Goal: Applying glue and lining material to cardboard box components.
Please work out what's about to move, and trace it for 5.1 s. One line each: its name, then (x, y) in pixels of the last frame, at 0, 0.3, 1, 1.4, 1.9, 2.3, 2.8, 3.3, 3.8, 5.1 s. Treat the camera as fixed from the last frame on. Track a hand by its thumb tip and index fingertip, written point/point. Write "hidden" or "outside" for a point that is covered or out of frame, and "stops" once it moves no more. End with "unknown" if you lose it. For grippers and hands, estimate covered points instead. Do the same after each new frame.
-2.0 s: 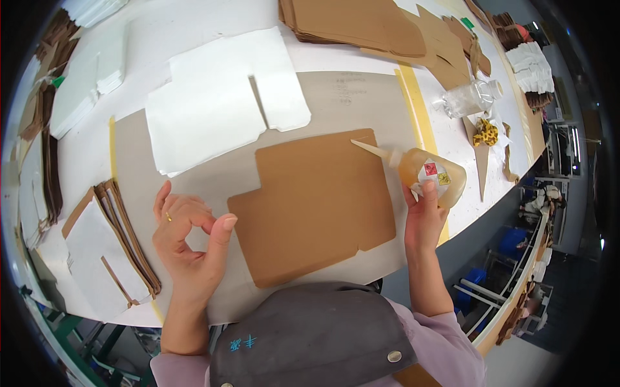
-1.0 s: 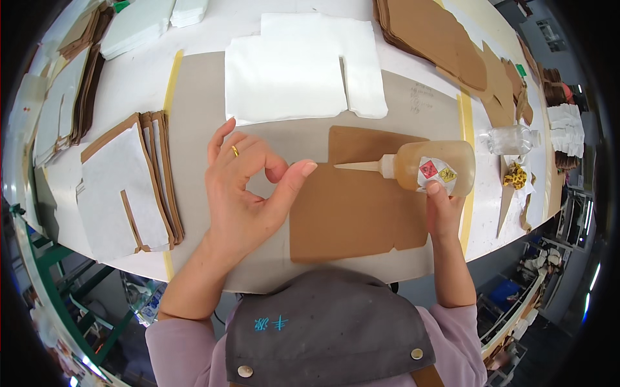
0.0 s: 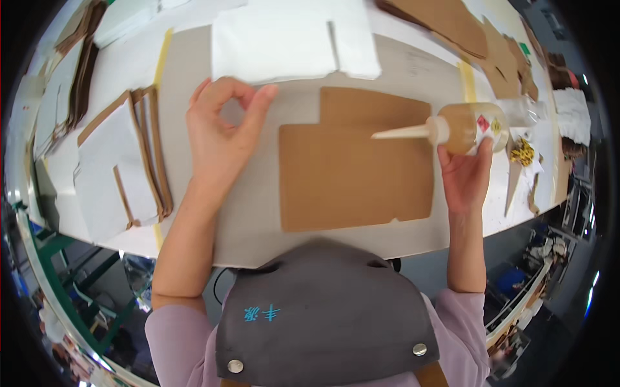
glue squeeze bottle: (467, 129) (501, 118) (494, 181) (476, 221) (493, 169) (491, 187) (476, 187) (436, 244) (519, 176) hidden
white lining sheet: (294, 41) (294, 41) (294, 41) (294, 41) (294, 41) (294, 41) (294, 41) (294, 41) (294, 41) (314, 31)
left hand: (270, 90)/(252, 107) (256, 90)/(239, 109) (245, 87)/(232, 107) (245, 86)/(236, 106) (245, 89)/(235, 109) (256, 89)/(241, 109) (257, 92)/(240, 114) (276, 90)/(256, 109) (292, 105)/(269, 125) (286, 27)/(272, 4)
right hand: (485, 138)/(463, 116) (501, 120)/(494, 111) (489, 184)/(486, 167) (464, 233)/(477, 207) (473, 178)/(478, 150) (479, 197)/(484, 174) (467, 193)/(467, 172) (424, 257)/(444, 223) (512, 179)/(504, 153) (341, 16)/outside

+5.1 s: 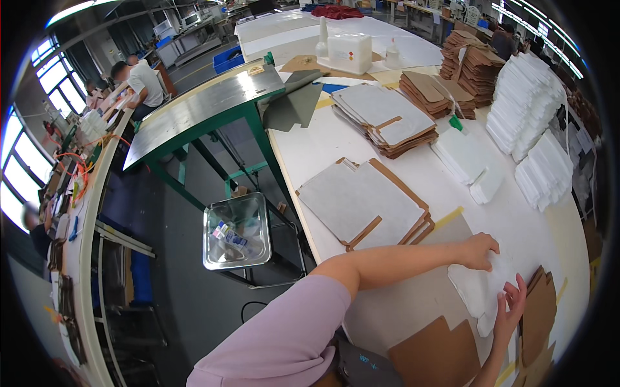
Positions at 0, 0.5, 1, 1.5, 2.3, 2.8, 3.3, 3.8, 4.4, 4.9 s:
white lining sheet: (487, 285) (487, 291) (505, 262) (485, 294) (475, 289) (478, 287) (479, 300) (449, 360) (443, 352) (442, 352)
left hand: (485, 273)/(493, 253) (478, 276)/(475, 266) (506, 229)/(499, 233) (473, 259)/(477, 262) (449, 270)/(458, 254) (448, 273)/(445, 256) (452, 276)/(458, 262) (428, 333)/(437, 339) (429, 331)/(438, 329) (426, 331)/(434, 327)
right hand: (504, 294)/(513, 282) (491, 338)/(492, 331) (529, 285)/(527, 292) (500, 330)/(509, 320) (487, 322)/(500, 316) (500, 308)/(503, 309) (497, 334)/(519, 319) outside/(466, 385) outside/(465, 376) (453, 386)/(463, 376)

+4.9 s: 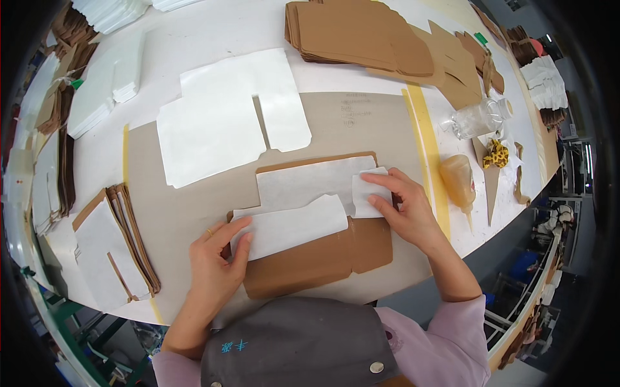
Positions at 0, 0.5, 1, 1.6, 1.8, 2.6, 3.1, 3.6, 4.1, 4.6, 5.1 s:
white lining sheet: (308, 200) (309, 203) (305, 204) (316, 201) (314, 200) (326, 214) (319, 206) (316, 202) (309, 224) (315, 230) (315, 230)
left hand: (248, 237)/(249, 221) (247, 238)/(248, 220) (244, 240)/(243, 220) (338, 197)/(350, 177) (342, 184)/(361, 167) (349, 202)/(368, 171) (307, 222)/(310, 170) (298, 251)/(288, 176) (276, 289)/(288, 256) (253, 309)/(276, 291) (326, 247)/(326, 188)
right hand: (374, 199)/(367, 178) (380, 197)/(373, 178) (378, 197)/(371, 178) (374, 200)/(367, 181) (381, 203)/(378, 169) (392, 252)/(378, 247) (348, 232)/(352, 175) (355, 227)/(366, 155) (346, 284)/(326, 258) (328, 302)/(309, 281) (364, 180)/(365, 142)

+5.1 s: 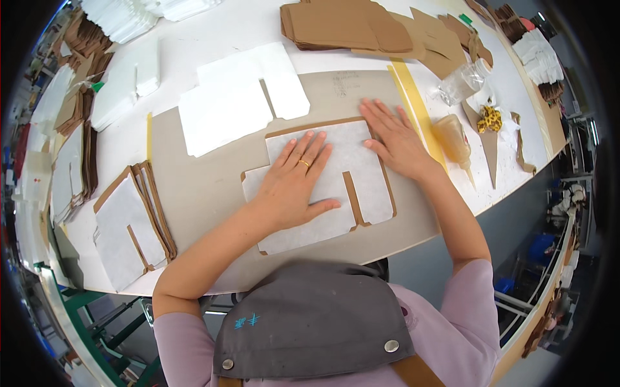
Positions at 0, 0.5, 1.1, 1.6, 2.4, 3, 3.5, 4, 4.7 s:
brown die-cut panel: (322, 186) (322, 183) (154, 222) (144, 218) (132, 221) stops
white lining sheet: (322, 186) (320, 184) (153, 225) (142, 220) (129, 223) stops
thin bunch of brown die-cut panels: hidden hidden hidden hidden (347, 17) (348, 19) (347, 23) (345, 20) (348, 31)
left hand: (334, 205)/(329, 148) (280, 227)/(233, 179) (133, 250)/(134, 239) (118, 244)/(98, 241) (272, 195)/(273, 172) (264, 192)/(264, 177) (267, 195)/(265, 179) stops
right hand: (365, 145)/(362, 111) (370, 126)/(370, 119) (176, 124)/(169, 95) (191, 147)/(178, 127) (344, 46)/(343, 37) (364, 44)/(360, 31) (349, 56)/(351, 30) (343, 52)/(345, 33) (378, 17)/(394, 21)

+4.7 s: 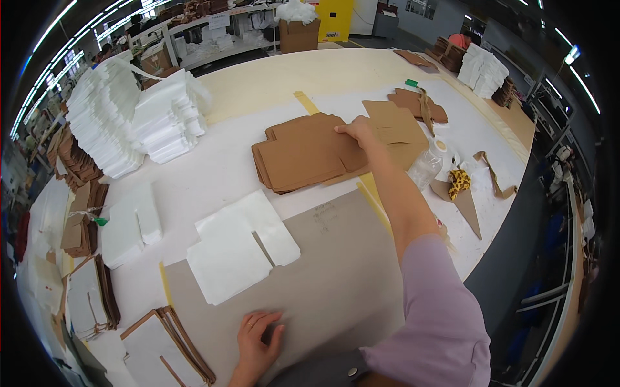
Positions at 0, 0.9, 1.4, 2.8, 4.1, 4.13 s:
thin bunch of brown die-cut panels: (312, 150) (318, 159) (315, 158) stops
right hand: (334, 128)/(348, 125) (347, 135)/(349, 124) (341, 136)/(349, 126) (303, 135)/(299, 125) (303, 198)/(297, 176) (303, 198)/(297, 176)

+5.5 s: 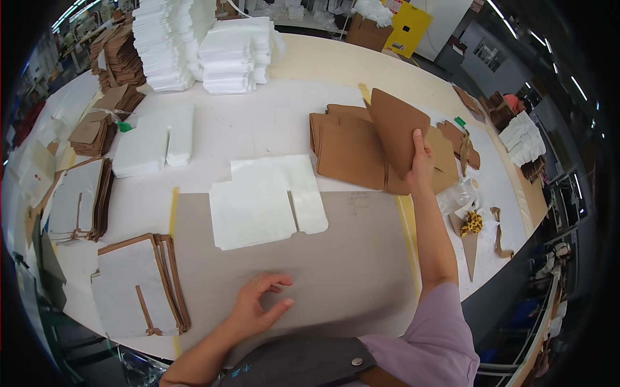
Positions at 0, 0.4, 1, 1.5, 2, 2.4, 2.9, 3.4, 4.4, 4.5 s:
glue squeeze bottle: hidden (437, 246) (437, 246) (437, 246) (437, 246) (437, 246) (437, 246) (436, 239) (424, 256) (424, 255)
thin bunch of brown die-cut panels: (399, 131) (325, 283) (327, 292) stops
left hand: (288, 300)/(289, 276) (288, 286)/(288, 272) (279, 288)/(276, 269) (280, 278)/(274, 261) (298, 252)/(297, 244) (295, 247)/(293, 246) (312, 262)/(316, 235) (355, 326)/(365, 291) (348, 297)/(348, 256) (342, 300)/(338, 258)
right hand: (413, 131)/(403, 136) (348, 316)/(349, 288) (381, 293)/(384, 257) (353, 254)/(351, 237) (352, 241)/(354, 238) (350, 240)/(353, 239) (338, 272)/(331, 249) (430, 243)/(447, 221) (427, 260)/(424, 249) (427, 261)/(426, 249)

